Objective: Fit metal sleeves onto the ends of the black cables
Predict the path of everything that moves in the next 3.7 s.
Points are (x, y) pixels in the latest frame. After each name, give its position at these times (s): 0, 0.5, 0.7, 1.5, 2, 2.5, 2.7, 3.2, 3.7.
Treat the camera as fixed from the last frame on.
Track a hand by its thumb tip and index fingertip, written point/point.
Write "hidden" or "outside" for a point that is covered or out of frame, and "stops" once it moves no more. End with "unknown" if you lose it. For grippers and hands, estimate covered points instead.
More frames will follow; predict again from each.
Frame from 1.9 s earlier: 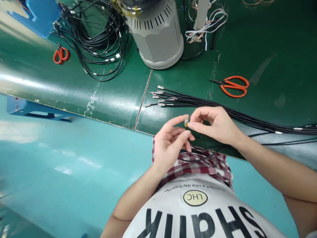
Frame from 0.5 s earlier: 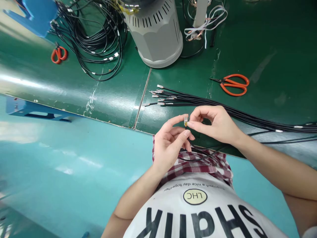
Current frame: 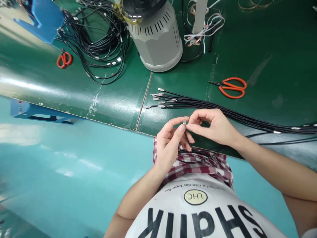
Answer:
left hand: (183, 127)/(188, 120) (189, 134)/(183, 135) (188, 132)/(184, 137) (188, 132)/(191, 136) (189, 132)/(187, 134) (189, 133)/(189, 135) (191, 134)/(185, 132) (189, 133)/(186, 136) (190, 136)/(192, 140)

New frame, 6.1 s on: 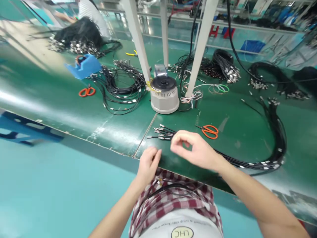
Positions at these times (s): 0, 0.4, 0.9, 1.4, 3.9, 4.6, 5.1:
black cable with metal connector: hidden hidden (168, 144) (164, 149) (165, 166) (174, 154) (173, 151)
left hand: (160, 152)/(155, 161) (160, 153)/(160, 157) (167, 143)/(167, 145) (158, 155)/(161, 154) (164, 166)/(172, 174) (175, 159)/(176, 162) (174, 154)/(174, 159)
right hand: (174, 151)/(175, 152) (177, 141)/(177, 142) (176, 144)/(174, 143) (175, 146)/(175, 143) (165, 165)/(159, 165) (178, 149)/(172, 150) (173, 153)/(174, 154)

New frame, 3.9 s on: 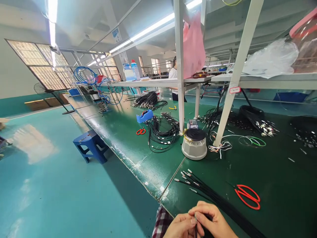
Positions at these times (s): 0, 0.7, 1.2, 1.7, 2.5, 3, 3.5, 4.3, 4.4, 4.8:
orange-handled scissors: (245, 195) (245, 195) (245, 195) (245, 192) hidden hidden hidden outside outside outside
black cable with metal connector: (196, 219) (205, 206) (204, 203) (215, 204) (232, 216) (235, 220) outside outside stops
left hand: (195, 219)/(202, 236) (207, 212)/(207, 217) (206, 206)/(205, 213) (218, 205)/(214, 206) (234, 224)/(229, 218) (240, 232)/(232, 221) outside outside outside outside
right hand: (196, 217)/(189, 217) (209, 202)/(203, 201) (204, 205)/(204, 207) (260, 200)/(252, 195) unknown

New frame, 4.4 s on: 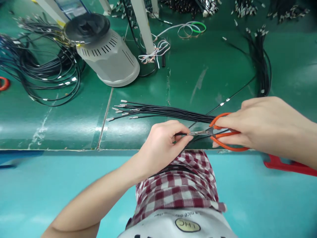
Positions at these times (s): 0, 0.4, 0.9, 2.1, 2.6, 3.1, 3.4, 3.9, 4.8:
orange-handled scissors: (221, 132) (220, 134) (219, 140) (221, 146) (222, 144) (221, 121) (220, 108) (185, 92) hidden
black cable with metal connector: (187, 134) (186, 136) (187, 140) (192, 143) (192, 141) (194, 141) (175, 120) (129, 117) (85, 131)
left hand: (189, 137)/(191, 138) (189, 138)/(191, 140) (189, 142)/(192, 143) (194, 145)/(197, 146) (194, 144)/(196, 147) (199, 145)/(198, 145) (178, 125)/(183, 123) (131, 121)/(135, 120) (83, 130)/(101, 131)
right hand: (215, 140)/(227, 131) (215, 143)/(224, 134) (215, 148)/(227, 139) (223, 148)/(236, 150) (223, 146)/(234, 145) unknown

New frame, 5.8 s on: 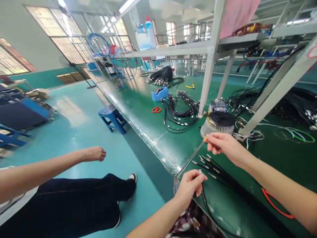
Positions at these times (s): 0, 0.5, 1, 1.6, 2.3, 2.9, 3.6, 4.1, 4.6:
black cable with metal connector: (201, 174) (205, 175) (205, 178) (204, 177) (208, 183) (210, 186) stops
piece of yellow tape: (205, 140) (218, 179) (213, 182) (212, 180) (210, 185) stops
left hand: (203, 174)/(205, 179) (216, 181)/(212, 178) (215, 182)/(211, 184) (214, 183)/(210, 184) (213, 190)/(207, 178) (215, 193)/(210, 180) (215, 194)/(211, 181) (209, 186)/(210, 184) (213, 193)/(207, 193)
right hand: (207, 135)/(205, 141) (213, 166)/(221, 185) (215, 167)/(214, 180) (215, 181)/(213, 182) (213, 186)/(214, 188) (212, 191)/(214, 191) (212, 191)/(215, 191) (212, 188)/(212, 191) (212, 186)/(210, 188)

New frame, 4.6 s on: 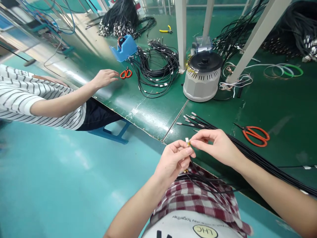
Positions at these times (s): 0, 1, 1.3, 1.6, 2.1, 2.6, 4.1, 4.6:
black cable with metal connector: (188, 144) (190, 145) (189, 145) (183, 142) (172, 166) hidden hidden hidden
black cable with metal connector: hidden hidden hidden hidden (198, 133) (203, 153) (197, 132) (194, 133)
piece of yellow tape: (189, 143) (190, 144) (188, 143) (182, 141) hidden hidden hidden hidden
left hand: (193, 149)/(187, 150) (194, 150)/(190, 153) (192, 152)/(192, 155) (186, 148)/(189, 152) (168, 159)/(173, 161) (195, 161)/(195, 152) (202, 134)/(199, 136) (200, 135)/(195, 136)
right hand: (191, 143)/(190, 145) (191, 148)/(191, 147) (189, 146)/(190, 147) (184, 142)/(184, 144) (202, 135)/(203, 134) (210, 161)/(210, 160) (217, 106)/(212, 109) (197, 61)/(191, 73)

